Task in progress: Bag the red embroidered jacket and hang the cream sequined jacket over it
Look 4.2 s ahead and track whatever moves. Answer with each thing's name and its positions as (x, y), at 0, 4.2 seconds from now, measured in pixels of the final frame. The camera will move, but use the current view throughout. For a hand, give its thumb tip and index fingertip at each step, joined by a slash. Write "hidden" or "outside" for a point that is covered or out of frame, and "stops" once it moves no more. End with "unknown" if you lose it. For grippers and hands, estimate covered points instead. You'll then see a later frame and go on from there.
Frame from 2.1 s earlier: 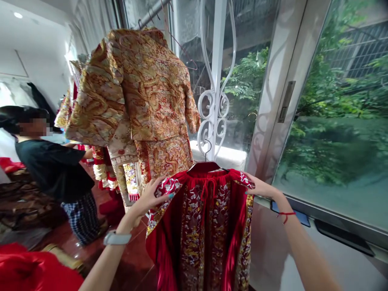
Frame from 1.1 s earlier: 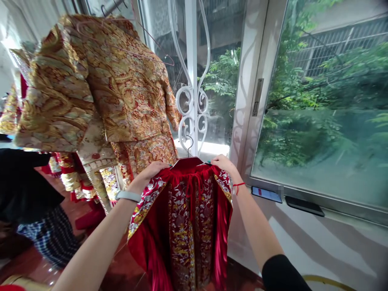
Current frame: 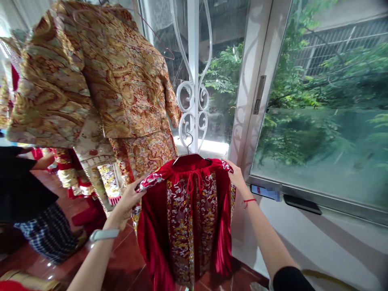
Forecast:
right hand: (227, 172)/(221, 161) (213, 173)/(213, 161)

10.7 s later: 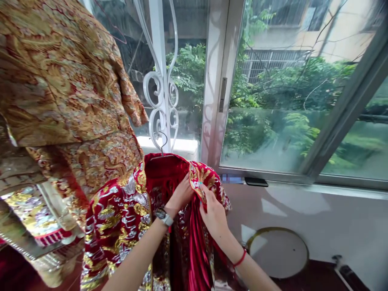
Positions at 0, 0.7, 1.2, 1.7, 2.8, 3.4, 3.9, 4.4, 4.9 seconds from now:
red embroidered jacket: (145, 226) (141, 234) (160, 229) (161, 227) (166, 219) (173, 221) stops
left hand: (196, 187)/(205, 181) (150, 192)/(139, 178) (162, 214)/(163, 196) (92, 209)/(100, 204) outside outside unknown
right hand: (207, 204)/(200, 186) (191, 184)/(189, 170) (186, 199)/(179, 186) (199, 167)/(196, 164) (201, 247)/(199, 250) outside outside outside/(182, 285) unknown

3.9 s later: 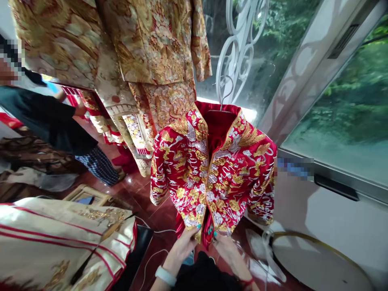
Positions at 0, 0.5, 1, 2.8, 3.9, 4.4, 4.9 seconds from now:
red embroidered jacket: (211, 171) (210, 172) (211, 173) (208, 167) (204, 167) (208, 159) (206, 164)
right hand: (212, 234)/(210, 228) (208, 230)/(207, 217) unknown

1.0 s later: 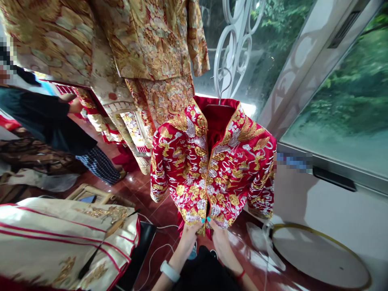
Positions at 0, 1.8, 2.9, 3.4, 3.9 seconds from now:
red embroidered jacket: (210, 168) (208, 162) (203, 162) (207, 154) (205, 159)
left hand: (203, 222)/(200, 215) (195, 219)/(187, 212) (153, 148)/(157, 148) (158, 123)/(157, 130) (170, 152)/(154, 133)

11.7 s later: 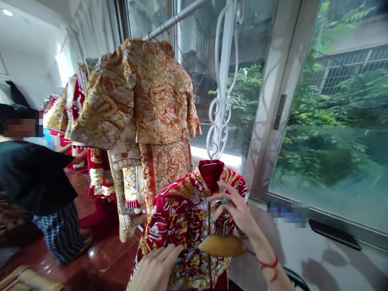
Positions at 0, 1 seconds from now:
wooden hanger: (222, 245) (209, 175)
right hand: (221, 200)/(212, 188) (220, 165)/(219, 167)

